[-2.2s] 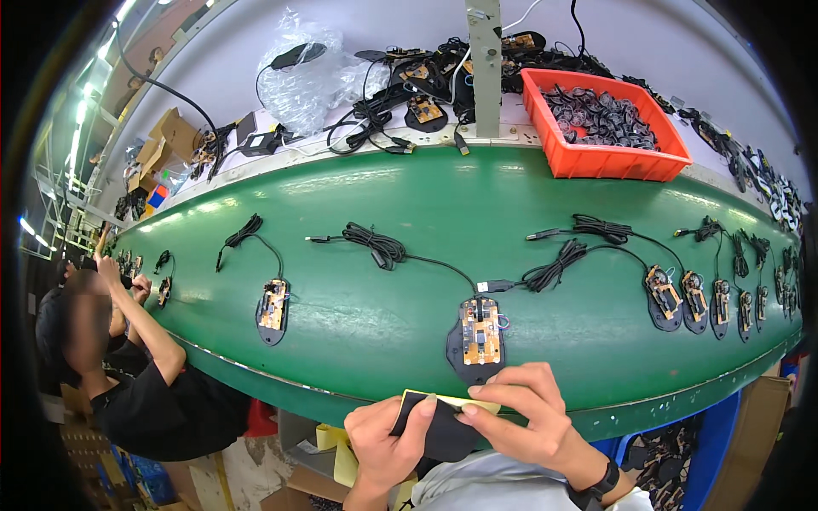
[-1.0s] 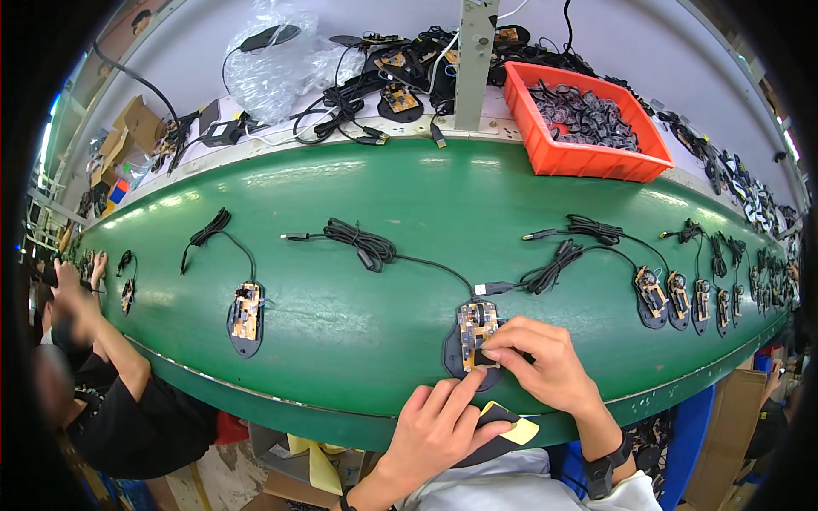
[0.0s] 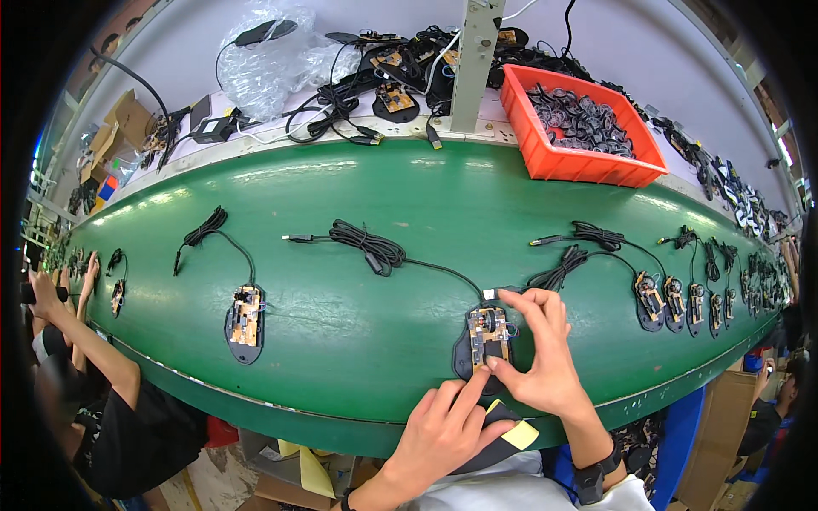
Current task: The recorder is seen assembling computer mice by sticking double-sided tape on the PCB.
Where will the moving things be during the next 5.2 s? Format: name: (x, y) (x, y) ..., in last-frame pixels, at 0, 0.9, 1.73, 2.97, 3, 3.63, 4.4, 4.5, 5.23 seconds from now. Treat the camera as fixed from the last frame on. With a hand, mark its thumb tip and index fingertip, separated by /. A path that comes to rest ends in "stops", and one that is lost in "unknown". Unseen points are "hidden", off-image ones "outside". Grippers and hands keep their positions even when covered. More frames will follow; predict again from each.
black tape sheet with yellow backing: (496, 436) (314, 397) (438, 430) (452, 429) (453, 429) (458, 433) (417, 432) (412, 429) (482, 440)
wired mouse base with circuit board: (486, 345) (524, 335) (552, 347) stops
wired mouse base with circuit board: (245, 322) (249, 318) (402, 348) (424, 346) (424, 346) (437, 351) (459, 349) stops
small black tape piece: hidden hidden hidden hidden hidden hidden hidden (425, 438) (469, 354)
small black scroll wheel: hidden hidden hidden (422, 317) (423, 317) (427, 325) (442, 325) stops
left hand: (505, 423)/(463, 420) (284, 360)/(274, 366) (439, 406)/(403, 407) (449, 397)/(415, 400) (451, 397)/(417, 399) (462, 405)/(429, 407) (395, 405)/(382, 427) (393, 398)/(379, 423) (489, 426)/(448, 429)
right hand: (496, 363)/(503, 298) (520, 368)/(515, 337) (544, 152)/(538, 125) (441, 330)/(432, 305) (442, 329)/(433, 305) (446, 336)/(440, 308) (434, 431)/(422, 426) (431, 440)/(419, 438) (477, 356)/(474, 346)

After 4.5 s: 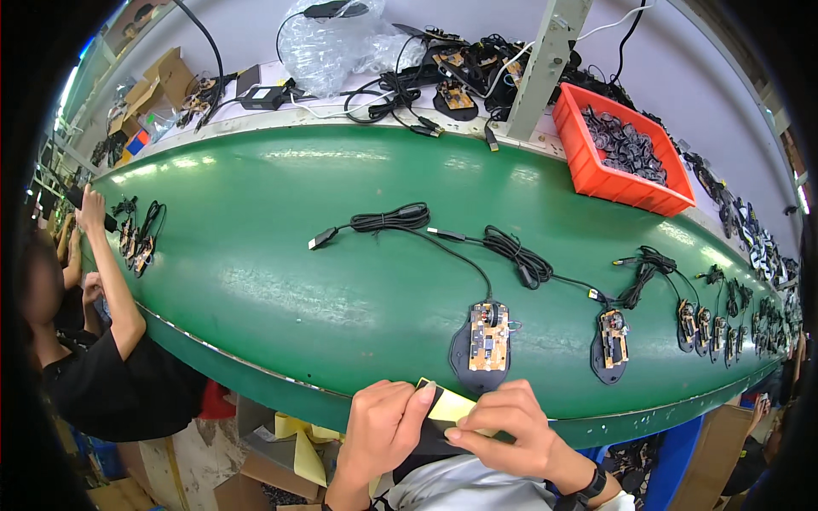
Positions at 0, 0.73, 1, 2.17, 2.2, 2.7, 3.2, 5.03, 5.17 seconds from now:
black tape sheet with yellow backing: (442, 420) (504, 439) (505, 438) (510, 436) (511, 436) (514, 442) (516, 442) (462, 421) (463, 418)
small black tape piece: (454, 431) (507, 347) (526, 335) (554, 336) (551, 340) (533, 353) (534, 351) (660, 384) (660, 384)
left hand: (428, 387)/(408, 412) (512, 426)/(472, 425) (513, 422)/(470, 425) (515, 419)/(478, 420) (516, 419)/(479, 420) (523, 428)/(487, 427) (525, 423)/(487, 425) (423, 390)/(420, 415) (425, 385)/(421, 412)
right hand: (458, 433)/(450, 429) (511, 355)/(511, 344) (517, 355)/(514, 331) (536, 371)/(547, 341) (541, 368)/(550, 341) (530, 358)/(525, 346) (527, 365)/(525, 352) unknown

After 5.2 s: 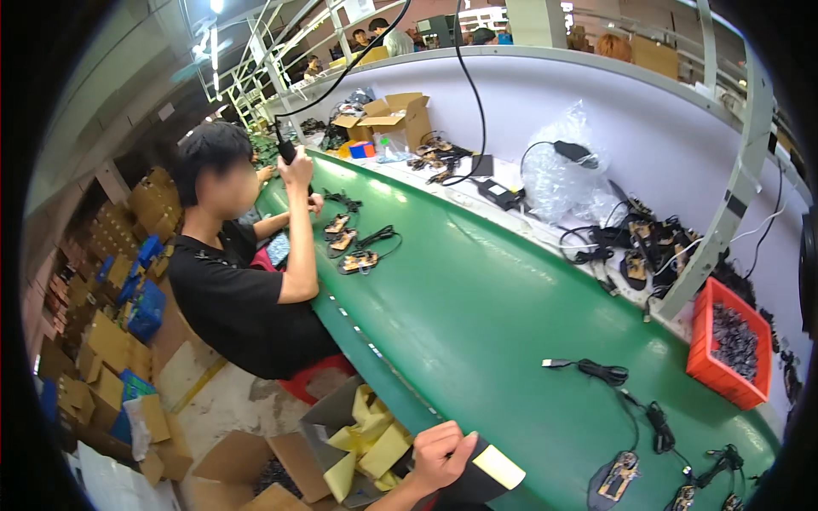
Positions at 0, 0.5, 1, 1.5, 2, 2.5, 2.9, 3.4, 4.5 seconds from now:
right hand: outside outside outside outside outside outside outside outside/(635, 509) unknown

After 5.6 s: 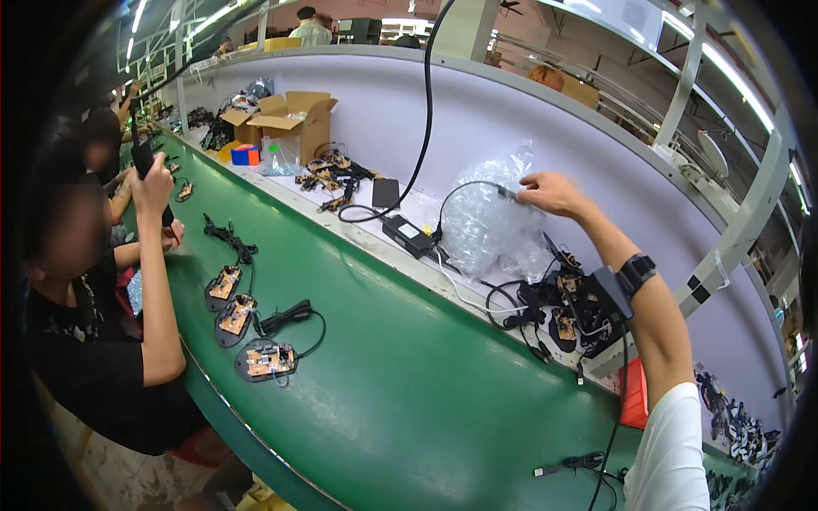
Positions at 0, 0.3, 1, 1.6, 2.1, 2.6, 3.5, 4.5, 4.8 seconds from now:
black tape sheet with yellow backing: hidden hidden hidden hidden hidden hidden outside (438, 491) outside
wired mouse base with circuit board: (530, 199) (519, 202) (519, 112) (511, 166) stops
wired mouse base with circuit board: hidden hidden hidden hidden hidden (541, 443) (489, 411) (488, 418) (449, 468)
wired mouse base with circuit board: hidden hidden hidden hidden hidden (567, 437) (525, 417) outside (551, 460)
left hand: outside outside outside outside outside outside outside (480, 444)/(454, 449) (449, 484)/(437, 482)
right hand: (519, 203)/(523, 194) (506, 211)/(507, 192) (512, 121)/(507, 117) (525, 250)/(517, 244) (560, 273)/(554, 251) (630, 331)/(617, 292) (520, 443)/(538, 398) outside (546, 482)/(553, 445)

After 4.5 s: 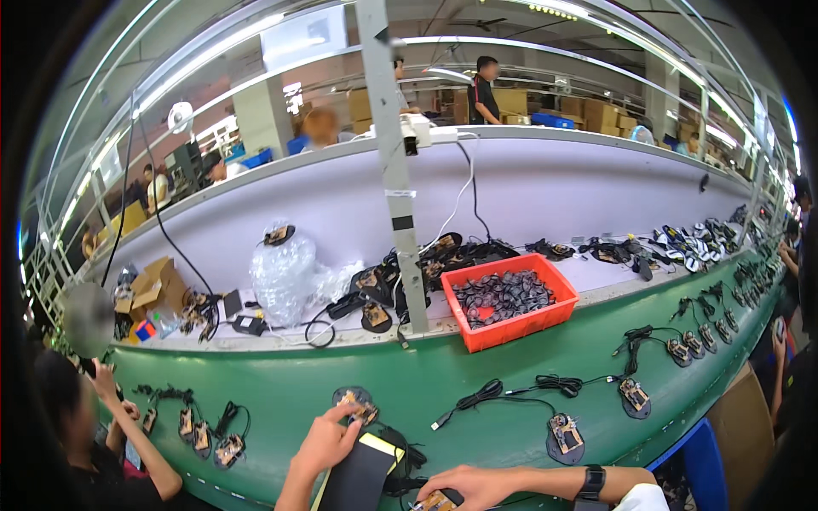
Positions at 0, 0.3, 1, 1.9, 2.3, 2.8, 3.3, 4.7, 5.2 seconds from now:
black tape sheet with yellow backing: (358, 473) (365, 488) outside (441, 510) outside (440, 510) outside outside outside
wired mouse base with circuit board: (355, 406) (341, 451) (387, 486) (395, 468) (401, 463) stops
wired mouse base with circuit board: (437, 501) (432, 409) (462, 440) (481, 437) (463, 456) (463, 447) stops
small black tape piece: hidden hidden hidden hidden hidden (430, 499) (446, 497) (423, 475) (424, 475)
left hand: (358, 426)/(351, 439) (346, 462)/(344, 465) outside/(395, 490) (416, 487)/(407, 472) (418, 483)/(411, 493) (423, 510)/outside outside outside outside
right hand: outside/(413, 498) (434, 428)/(421, 399) (478, 434)/(449, 410) (466, 457)/(505, 443) (457, 469)/(490, 458) (453, 503)/(447, 484) (452, 504)/(445, 484) (433, 473)/(427, 466) (433, 472)/(427, 466)

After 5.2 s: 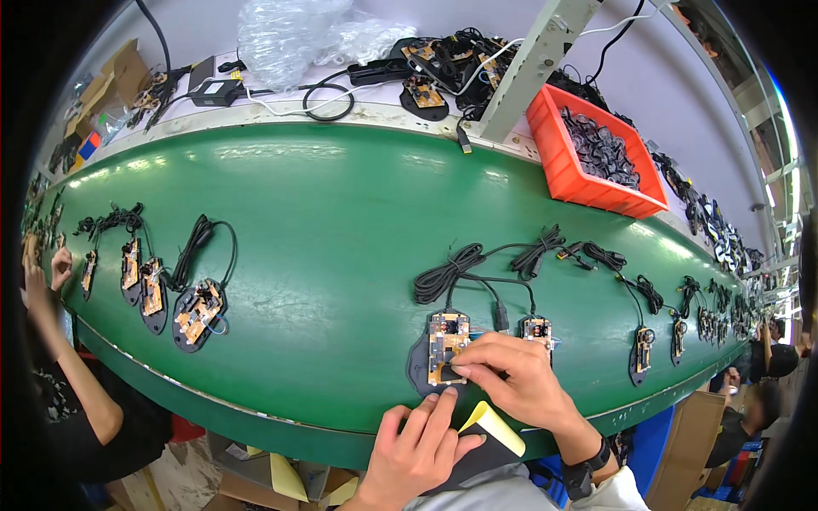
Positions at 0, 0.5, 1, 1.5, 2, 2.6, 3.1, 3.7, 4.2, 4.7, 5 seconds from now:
black tape sheet with yellow backing: (481, 447) (483, 448) (481, 446) (480, 452) (470, 439) (439, 430) (499, 455) (495, 463) (500, 453) (502, 454) (450, 437)
wired mouse base with circuit board: (442, 354) (442, 354) (442, 354) (442, 354) (461, 355) (415, 331) (403, 341) (403, 341) (403, 341) (403, 341) (417, 343)
wired mouse base with circuit board: (536, 345) (536, 345) (536, 345) (536, 345) (536, 345) (516, 367) (493, 370) (493, 366) (500, 367) (503, 368) (514, 371)
small black tape piece: (450, 372) (452, 372) (453, 372) (459, 365) (459, 361) (431, 355) (405, 348) (405, 348) (405, 348) (405, 348) (418, 353)
left hand: (478, 436)/(433, 439) (480, 435)/(432, 438) (477, 428)/(430, 435) (480, 426)/(434, 431) (456, 415)/(427, 419) (425, 387)/(404, 388) (482, 447)/(464, 434) (489, 446)/(464, 436) (499, 433)/(462, 430) (499, 435)/(468, 430) (440, 408)/(412, 404)
right hand: (463, 369)/(458, 358) (465, 371)/(462, 362) (464, 373)/(458, 365) (460, 359)/(492, 287) (490, 382)/(517, 317) (491, 390)/(501, 347) (567, 151)/(566, 144) (510, 355)/(505, 328) (511, 355)/(512, 336) (513, 349)/(514, 328) (574, 151)/(570, 138)

